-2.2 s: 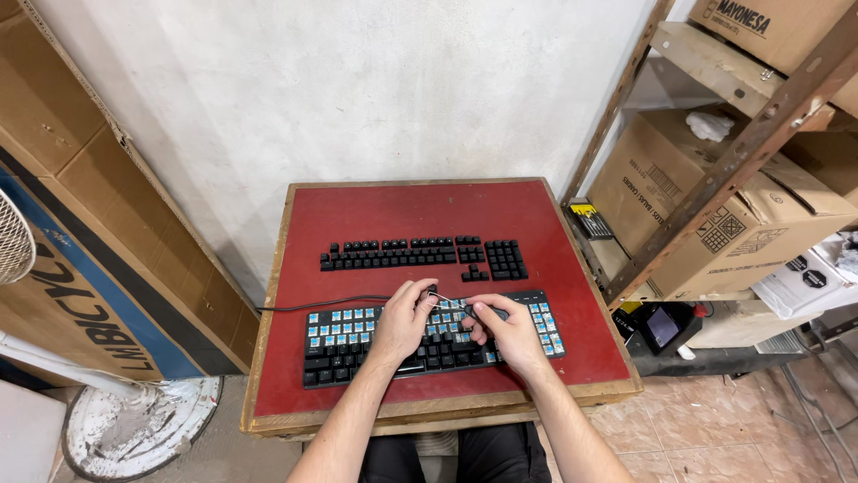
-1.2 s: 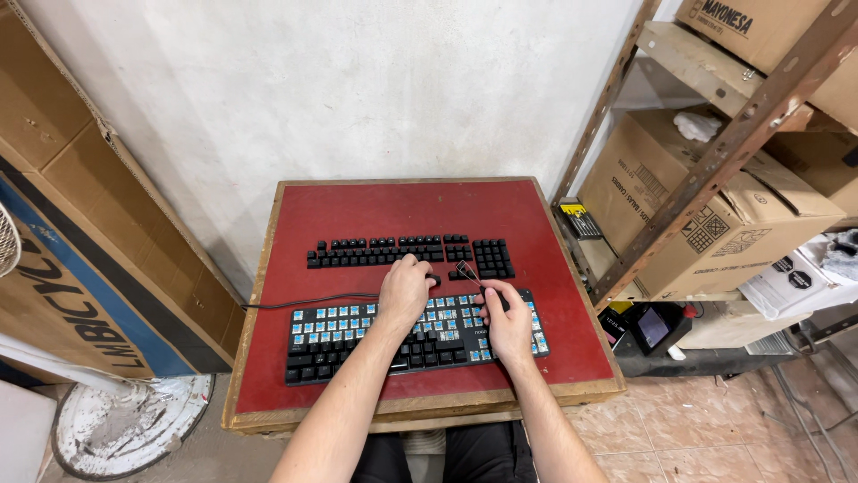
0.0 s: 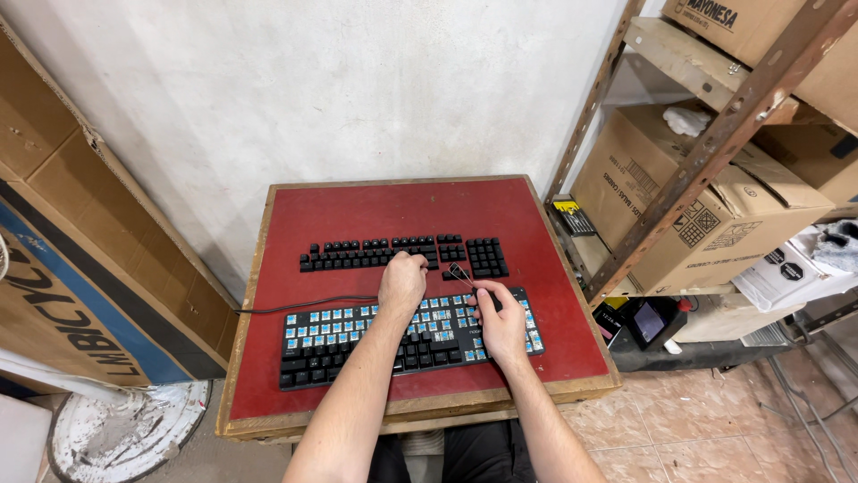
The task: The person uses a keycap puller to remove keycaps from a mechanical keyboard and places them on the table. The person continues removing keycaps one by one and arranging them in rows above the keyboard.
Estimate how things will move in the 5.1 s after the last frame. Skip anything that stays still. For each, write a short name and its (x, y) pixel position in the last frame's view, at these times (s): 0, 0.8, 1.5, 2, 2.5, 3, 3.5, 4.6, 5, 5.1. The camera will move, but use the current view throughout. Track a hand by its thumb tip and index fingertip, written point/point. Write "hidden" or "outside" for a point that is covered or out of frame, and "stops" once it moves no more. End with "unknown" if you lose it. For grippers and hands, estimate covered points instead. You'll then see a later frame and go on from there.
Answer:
black-handled wire keycap puller: (479, 288) (478, 289) (481, 290) (497, 300) (455, 304) (439, 315) (438, 313) (454, 267) (448, 279) (448, 280)
left hand: (425, 269)/(428, 267) (424, 271)/(425, 263) (421, 276)/(414, 271) (399, 296)/(388, 296) (399, 295)/(389, 297) (400, 295)/(389, 297) (399, 294)/(389, 297) (403, 300)/(394, 288) (408, 305)/(403, 290) (407, 305)/(401, 294)
right hand: (483, 292)/(473, 286) (483, 292)/(473, 286) (475, 297)/(480, 280) (484, 291)/(476, 296) (440, 303)/(438, 313) (423, 312)/(428, 318) (421, 316)/(430, 319) (441, 256)/(446, 266) (437, 270)/(437, 280) (437, 270)/(437, 281)

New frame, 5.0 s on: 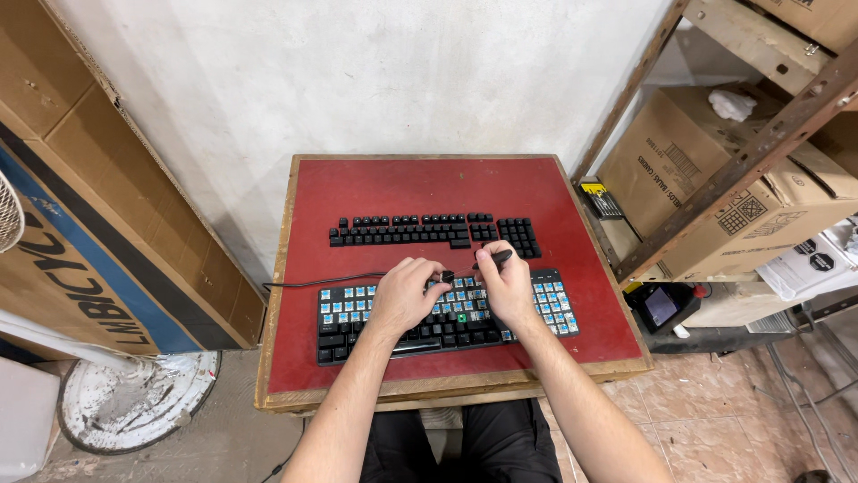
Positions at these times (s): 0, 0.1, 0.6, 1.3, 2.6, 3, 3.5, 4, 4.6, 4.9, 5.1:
black-handled wire keycap puller: (492, 260) (492, 261) (515, 260) (461, 272) (455, 274) (477, 262) stops
blue keyboard switch: hidden hidden hidden (451, 283) hidden hidden (451, 281) (462, 307) hidden hidden hidden
left hand: (448, 286)/(443, 270) (446, 285)/(440, 274) (440, 282)/(438, 272) (441, 283)/(440, 279) (441, 286)/(442, 283) (433, 281)/(435, 276) (444, 283)/(446, 273) (456, 311)/(459, 307) (456, 313)/(450, 307) stops
right hand: (482, 251)/(480, 261) (481, 251)/(480, 263) (511, 239)/(497, 251) (445, 284)/(452, 279) (445, 285)/(456, 289) (457, 275)/(465, 281) stops

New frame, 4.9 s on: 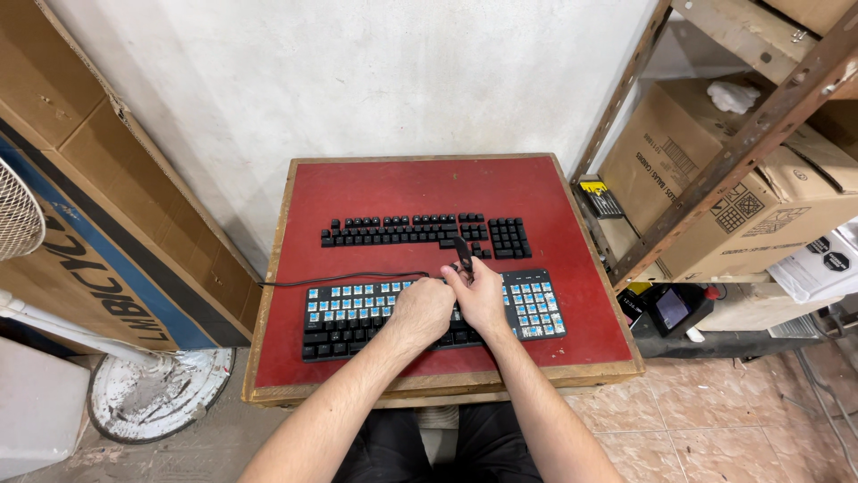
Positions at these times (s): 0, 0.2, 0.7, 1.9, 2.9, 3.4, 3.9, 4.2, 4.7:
black-handled wire keycap puller: (464, 258) (464, 257) (464, 257) (473, 251) (475, 250) (475, 248) (474, 248) (475, 248) (498, 247)
left hand: (443, 309)/(439, 305) (443, 312)/(441, 308) (443, 316)/(442, 316) (432, 257)/(433, 247) (434, 251)/(428, 249) stops
right hand: (445, 269)/(451, 273) (444, 269)/(452, 272) (445, 269)/(452, 273) (459, 258)/(459, 274) (470, 256)/(457, 269) (470, 256)/(457, 269) (470, 255)/(457, 269) (469, 255)/(457, 269) (499, 250)/(473, 263)

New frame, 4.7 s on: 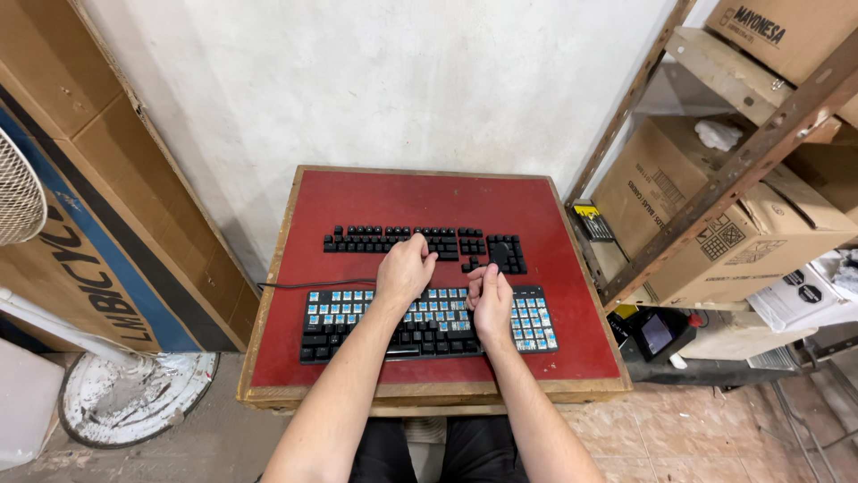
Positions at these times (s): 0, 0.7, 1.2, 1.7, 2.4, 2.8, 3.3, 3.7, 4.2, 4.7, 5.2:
black-handled wire keycap puller: (495, 264) (470, 265) (455, 302) (453, 308) (452, 315) (485, 274) (467, 288) stops
small black keycap: hidden hidden hidden hidden hidden (446, 280) (420, 292) (412, 283) (402, 270) (422, 266) (423, 259)
left hand: (435, 261)/(422, 262) (415, 285)/(401, 287) (414, 285)/(401, 288) (414, 285)/(401, 286) (413, 285)/(401, 287) (414, 287)/(403, 281) (423, 302)/(424, 281) (416, 290)/(415, 280) (408, 274)/(408, 266) (423, 272)/(425, 267) (420, 266)/(416, 262)
right hand: (496, 267)/(470, 279) (460, 278)/(448, 284) (438, 305)/(449, 318) (438, 303)/(441, 315) (435, 306)/(439, 317) (478, 257)/(467, 271) (461, 273)/(448, 285) (470, 273)/(457, 282) (461, 275)/(451, 287) stops

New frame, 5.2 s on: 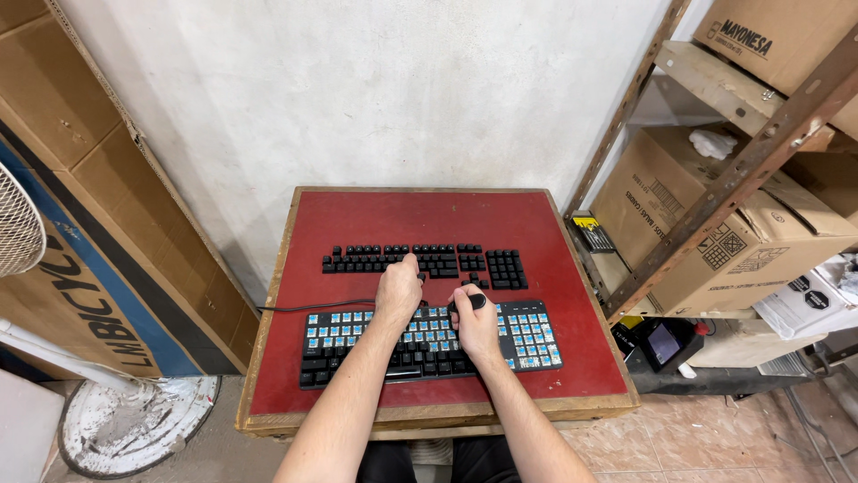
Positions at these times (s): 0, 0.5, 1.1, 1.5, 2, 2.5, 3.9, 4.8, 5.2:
black-handled wire keycap puller: (469, 302) (469, 302) (469, 302) (469, 302) (470, 302) (475, 305) (466, 278) (468, 294) (469, 294)
small black keycap: hidden hidden hidden hidden hidden hidden (427, 292) (406, 299) (405, 283)
left hand: (418, 282)/(414, 278) (419, 279)/(415, 279) (420, 278)/(416, 280) (420, 277)/(416, 279) (420, 278)/(416, 279) (408, 292)/(395, 295) (409, 298)/(397, 298) (413, 307)/(406, 297) (407, 292)/(404, 281)
right hand: (459, 291)/(449, 303) (459, 291)/(449, 304) (459, 291)/(448, 304) (459, 290)/(449, 303) (459, 290)/(448, 304) (467, 289)/(453, 308) (459, 257)/(453, 283) (468, 277)/(453, 292) (467, 278)/(451, 294)

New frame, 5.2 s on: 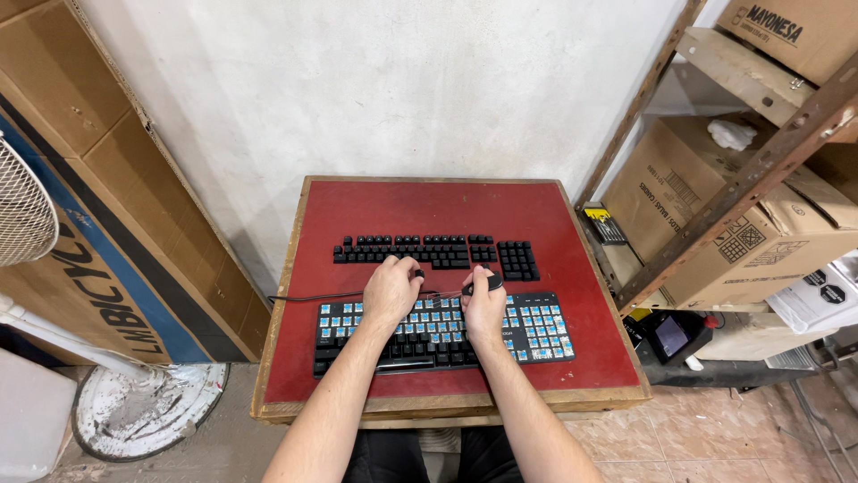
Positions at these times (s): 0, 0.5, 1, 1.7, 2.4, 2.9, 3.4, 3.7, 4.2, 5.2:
black-handled wire keycap puller: (481, 284) (481, 285) (481, 285) (481, 286) (481, 285) (481, 285) (481, 286) (482, 286) (473, 288) (451, 317)
left hand: (419, 282)/(416, 271) (422, 276)/(415, 270) (422, 270)/(419, 267) (424, 269)/(423, 270) (425, 269)/(424, 274) (425, 269)/(423, 274) (425, 270)/(424, 275) (426, 270)/(425, 274) (415, 279)/(400, 285) (413, 279)/(402, 285)
right hand: (480, 269)/(464, 285) (478, 268)/(463, 286) (478, 269)/(463, 287) (478, 268)/(463, 287) (477, 269)/(461, 287) (477, 269)/(462, 287) (477, 270)/(462, 288) (477, 269)/(462, 288) (461, 273)/(452, 299) (431, 305)/(437, 324)

